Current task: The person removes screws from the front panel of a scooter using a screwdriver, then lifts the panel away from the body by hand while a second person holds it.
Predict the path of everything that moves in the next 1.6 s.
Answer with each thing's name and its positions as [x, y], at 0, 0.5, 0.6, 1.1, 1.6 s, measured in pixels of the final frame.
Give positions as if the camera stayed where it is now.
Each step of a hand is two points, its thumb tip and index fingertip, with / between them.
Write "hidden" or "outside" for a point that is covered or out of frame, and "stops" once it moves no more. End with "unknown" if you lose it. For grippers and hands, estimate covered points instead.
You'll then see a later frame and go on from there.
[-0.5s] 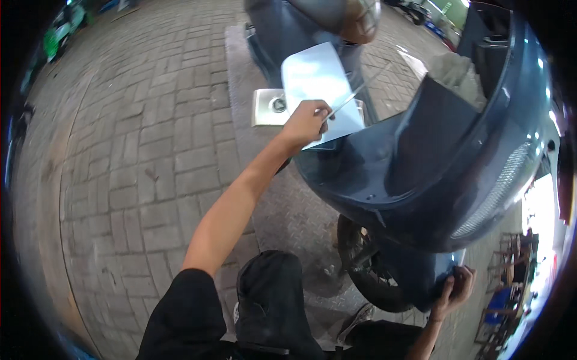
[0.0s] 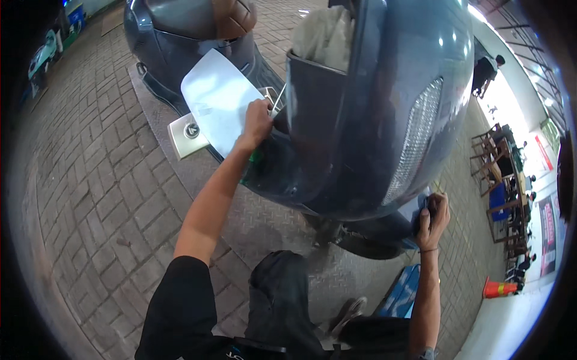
long screwdriver with green and black handle: [270, 119] [249, 143] [254, 142] [246, 156] [245, 94]
left hand: [272, 113]/[275, 110] [272, 119]/[271, 112] [274, 121]/[273, 112] [277, 117]/[275, 111] [239, 68]/[248, 74]

